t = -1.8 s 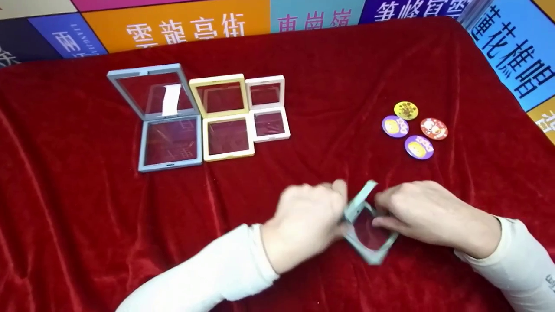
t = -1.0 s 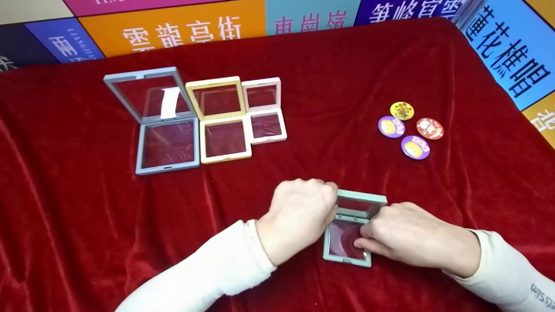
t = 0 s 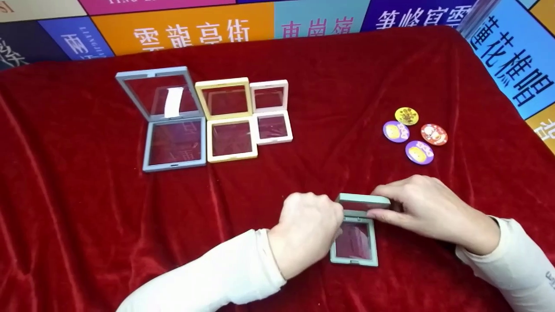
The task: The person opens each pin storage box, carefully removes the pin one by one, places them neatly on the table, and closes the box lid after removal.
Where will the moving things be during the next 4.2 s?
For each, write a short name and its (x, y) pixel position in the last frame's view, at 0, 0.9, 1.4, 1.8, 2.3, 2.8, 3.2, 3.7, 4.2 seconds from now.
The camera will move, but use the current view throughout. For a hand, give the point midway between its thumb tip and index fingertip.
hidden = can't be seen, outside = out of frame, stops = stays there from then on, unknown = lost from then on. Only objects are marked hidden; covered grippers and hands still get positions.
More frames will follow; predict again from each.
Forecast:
green hinged display box: (356, 229) (315, 130) (301, 106) (300, 106) (299, 106) (293, 107) stops
left hand: (333, 220) (332, 240) (332, 241) (332, 241) (331, 241) (307, 203) (186, 64) (186, 73) (186, 79)
right hand: (379, 210) (339, 117) (324, 93) (320, 92) (320, 85) (317, 82) (271, 124) (212, 164) (211, 173)

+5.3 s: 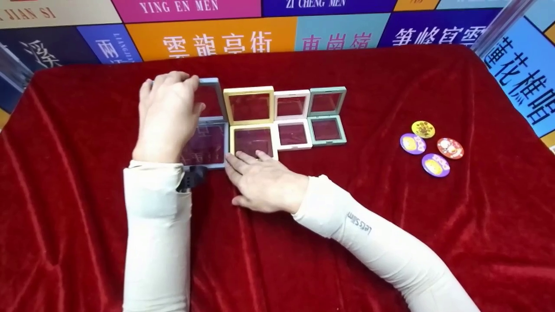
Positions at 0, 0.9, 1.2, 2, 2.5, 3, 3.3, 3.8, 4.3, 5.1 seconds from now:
large blue hinged display box: (204, 125) (202, 129) (200, 133) (199, 141) (200, 144) (202, 144) (205, 144) (210, 143) (210, 143) (193, 145)
left hand: (206, 89) (202, 89) (200, 93) (203, 111) (207, 125) (208, 143) (208, 148) (209, 157) (213, 162) (246, 96)

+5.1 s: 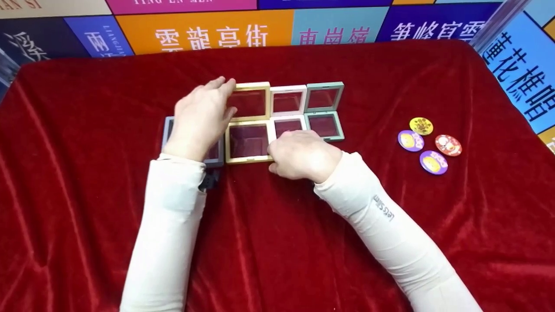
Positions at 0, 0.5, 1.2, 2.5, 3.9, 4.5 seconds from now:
yellow hinged display box: (248, 122) (248, 126) (247, 136) (250, 139) (238, 136) (238, 136)
left hand: (241, 91) (239, 97) (240, 112) (241, 154) (256, 133) (284, 112)
right hand: (284, 164) (282, 165) (280, 165) (285, 149) (319, 126) (321, 131)

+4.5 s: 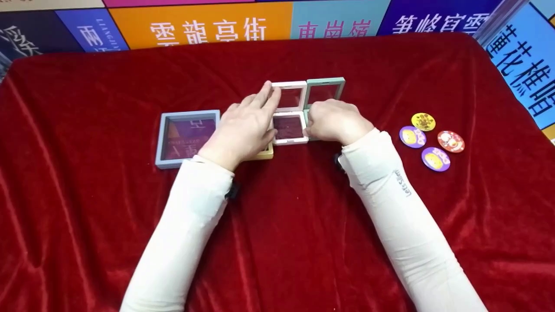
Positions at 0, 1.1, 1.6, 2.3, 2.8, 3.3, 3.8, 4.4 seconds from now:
green hinged display box: (323, 94) (323, 94) (323, 94) (323, 94) (323, 94) (323, 94) (325, 107) (326, 108)
small pale pink hinged display box: (290, 113) (293, 120) (291, 124) stops
left hand: (283, 108) (282, 109) (273, 123) (278, 126) (280, 128) (280, 131) (309, 145) (318, 153)
right hand: (321, 128) (321, 130) (322, 131) (322, 115) (318, 125) (347, 102) (346, 71) (338, 79)

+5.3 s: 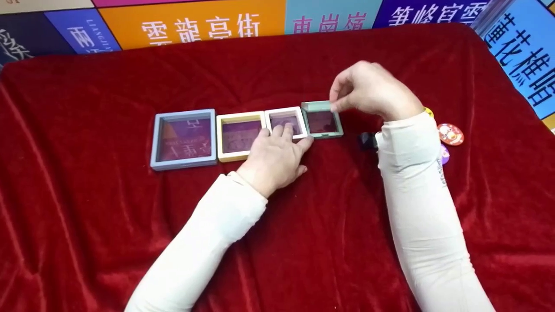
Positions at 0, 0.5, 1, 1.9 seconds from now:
green hinged display box: (322, 120) (321, 119) (318, 119) (318, 97)
large blue hinged display box: (184, 139) (184, 139) (177, 134) (201, 113)
yellow hinged display box: (241, 136) (241, 136) (246, 134) (258, 118)
small pale pink hinged display box: (285, 123) (285, 123) (285, 123) (298, 105)
left hand: (315, 150) (307, 146) (230, 129) (246, 118)
right hand: (338, 105) (338, 122) (336, 130) (324, 104)

